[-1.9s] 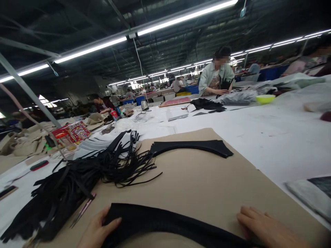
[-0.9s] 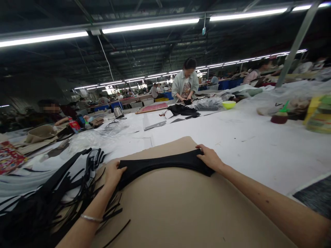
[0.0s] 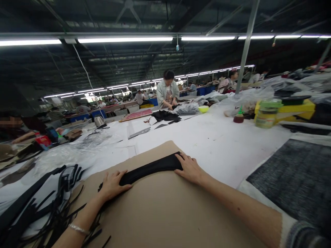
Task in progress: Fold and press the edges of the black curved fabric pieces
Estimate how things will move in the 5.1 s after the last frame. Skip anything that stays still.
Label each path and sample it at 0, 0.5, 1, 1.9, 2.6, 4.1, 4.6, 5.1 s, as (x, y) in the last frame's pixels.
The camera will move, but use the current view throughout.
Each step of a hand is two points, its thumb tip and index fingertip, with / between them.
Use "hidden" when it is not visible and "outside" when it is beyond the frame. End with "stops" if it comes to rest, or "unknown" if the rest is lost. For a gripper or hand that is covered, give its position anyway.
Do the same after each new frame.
black curved fabric piece: (147, 169) (146, 186) stops
right hand: (177, 170)/(177, 155) (202, 226)/(196, 199) unknown

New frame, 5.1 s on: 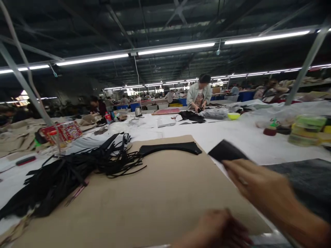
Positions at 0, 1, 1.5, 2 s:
black curved fabric piece: (228, 154) (156, 200) (151, 200) (159, 195)
left hand: (210, 193)/(221, 218) (109, 206)/(106, 202) (107, 190)/(108, 186) (138, 172)/(136, 174)
right hand: (215, 174)/(208, 172) (178, 222)/(172, 208) (173, 222)/(168, 210) (175, 216)/(170, 216)

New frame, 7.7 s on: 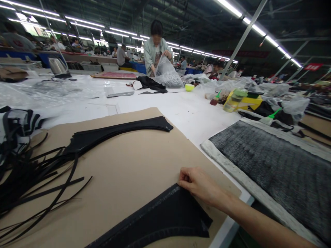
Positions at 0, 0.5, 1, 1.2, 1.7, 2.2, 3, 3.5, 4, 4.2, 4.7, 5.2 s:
black curved fabric piece: (142, 223) (142, 223) outside (111, 246) outside outside outside outside outside outside outside outside
thin black strip: (137, 213) (138, 210) (97, 239) (101, 236) outside outside outside outside outside outside outside outside
right hand: (183, 183)/(183, 185) (184, 178)/(183, 178) (149, 220)/(124, 234) (137, 229)/(116, 241) outside (104, 244)/outside (101, 241)/outside (93, 247)/outside (94, 241)/outside (94, 242)/outside (93, 247)/outside outside

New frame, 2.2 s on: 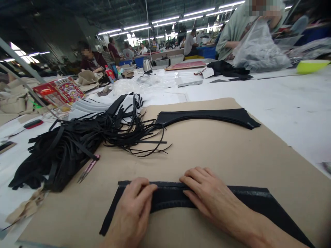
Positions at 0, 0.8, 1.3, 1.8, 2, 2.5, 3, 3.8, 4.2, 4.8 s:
thin black strip: (176, 184) (171, 183) (170, 183) (171, 182) (170, 183) (170, 182) (165, 182) hidden hidden hidden
left hand: (144, 193)/(155, 185) (157, 205)/(170, 190) (158, 203)/(167, 189) (159, 203)/(167, 190) (158, 202)/(165, 190) (157, 204)/(162, 191) (153, 204)/(154, 191) (148, 199)/(151, 184) (150, 199)/(152, 184) (151, 199)/(158, 183)
right hand: (188, 188)/(183, 188) (183, 186)/(179, 191) (179, 186)/(177, 191) (180, 183)/(178, 190) (180, 183)/(179, 192) (180, 186)/(177, 191) (173, 183)/(172, 190) (174, 182)/(170, 189) (174, 184)/(170, 190) (179, 185)/(174, 190)

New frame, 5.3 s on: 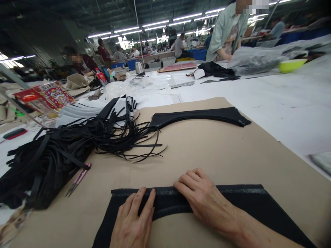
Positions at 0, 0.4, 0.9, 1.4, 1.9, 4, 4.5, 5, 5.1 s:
black curved fabric piece: (176, 200) (178, 200) (182, 199) (184, 200) (186, 200) (186, 202) (186, 205) (189, 204) (188, 206)
left hand: (147, 208)/(154, 190) (148, 208)/(154, 191) (155, 203)/(161, 187) (169, 207)/(176, 191) (175, 206)/(178, 192) (131, 211)/(140, 194) (121, 198)/(128, 189) (126, 199)/(131, 197) (127, 198)/(131, 197)
right hand: (184, 188)/(176, 190) (185, 187)/(181, 192) (200, 195)/(187, 192) (199, 201)/(186, 192) (196, 205)/(184, 191) unknown

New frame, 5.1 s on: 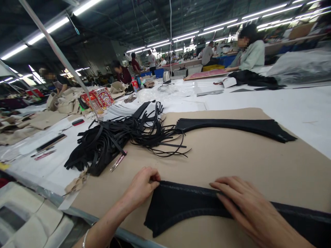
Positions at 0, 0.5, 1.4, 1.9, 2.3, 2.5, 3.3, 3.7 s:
black curved fabric piece: (213, 203) (212, 201) (217, 201) (219, 202) (219, 202) (220, 202) (222, 203) (223, 205)
left hand: (156, 183)/(159, 183) (156, 181)/(161, 180) (159, 182)/(160, 188) (159, 179)/(164, 184) (160, 181)/(163, 186) (159, 181)/(162, 186) (160, 190)/(164, 184) (143, 182)/(155, 178)
right hand: (220, 195)/(209, 185) (172, 183)/(170, 184) (176, 187)/(173, 191) (173, 183)/(171, 187) (174, 185)/(172, 188) (174, 184)/(172, 188) (175, 191)/(174, 193) (174, 191)/(173, 192)

